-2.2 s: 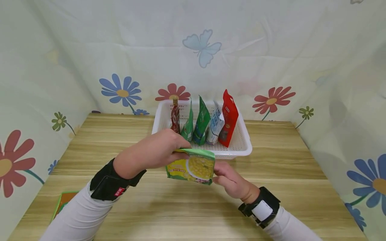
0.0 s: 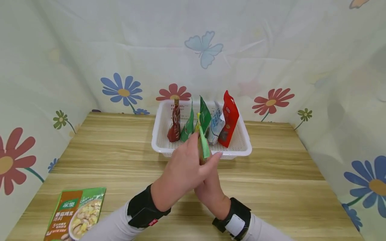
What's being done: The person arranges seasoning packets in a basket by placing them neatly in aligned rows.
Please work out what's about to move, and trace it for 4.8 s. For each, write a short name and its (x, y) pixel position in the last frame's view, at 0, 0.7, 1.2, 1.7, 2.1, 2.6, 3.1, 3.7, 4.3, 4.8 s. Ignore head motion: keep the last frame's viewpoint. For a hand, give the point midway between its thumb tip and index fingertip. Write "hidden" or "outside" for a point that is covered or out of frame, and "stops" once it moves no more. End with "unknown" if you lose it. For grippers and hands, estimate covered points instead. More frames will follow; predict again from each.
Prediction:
yellow and green corn soup packet: (203, 141) (192, 142) (178, 140) (172, 139) (169, 137) (160, 127) (161, 114) (166, 118) (166, 123) (168, 124)
left hand: (212, 143) (198, 142) (180, 134) (174, 131) (169, 130) (160, 120) (164, 107) (169, 110) (171, 113) (171, 114)

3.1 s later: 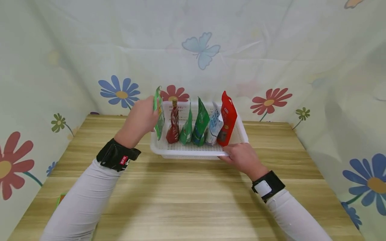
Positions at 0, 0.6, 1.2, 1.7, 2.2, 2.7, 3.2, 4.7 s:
yellow and green corn soup packet: (159, 115) (164, 120) (165, 124) (167, 125) stops
brown and green mushroom soup packet: (62, 199) (62, 199) (62, 199) (62, 199) (62, 199) (62, 199) (62, 199) (83, 217)
left hand: (162, 108) (167, 112) (169, 114) (169, 115) unknown

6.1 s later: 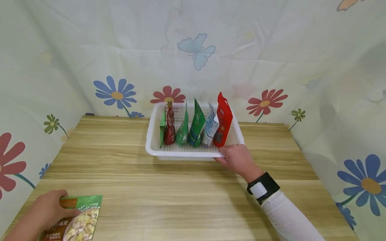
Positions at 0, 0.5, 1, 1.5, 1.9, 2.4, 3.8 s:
brown and green mushroom soup packet: (74, 222) (77, 218) (89, 209) (112, 190) (133, 182) (158, 174) (195, 152)
left hand: (82, 203) (90, 201) (100, 186) (118, 174) (137, 168) (162, 161) (197, 139)
right hand: (219, 156) (219, 156) (219, 156) (219, 156) (219, 156) (219, 156) (196, 152)

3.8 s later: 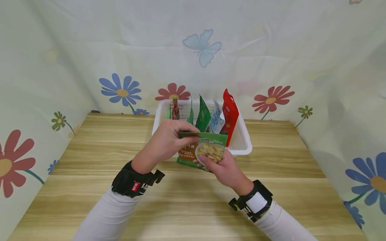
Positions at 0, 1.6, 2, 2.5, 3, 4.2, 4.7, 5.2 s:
brown and green mushroom soup packet: (202, 151) (206, 128) (191, 118) (167, 116) (153, 99) (163, 113) (165, 116) (165, 119)
left hand: (203, 137) (214, 136) (194, 128) (164, 106) (149, 90) (167, 101) (170, 106) (169, 109)
right hand: (202, 150) (200, 150) (198, 151) (221, 154) stops

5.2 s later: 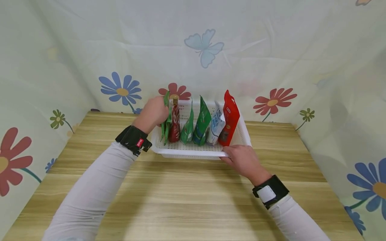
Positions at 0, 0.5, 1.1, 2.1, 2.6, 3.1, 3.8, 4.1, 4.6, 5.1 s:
left hand: (170, 109) (168, 114) (170, 118) (171, 119) (164, 115) (164, 110) (172, 112) (172, 116) (175, 117) (172, 119)

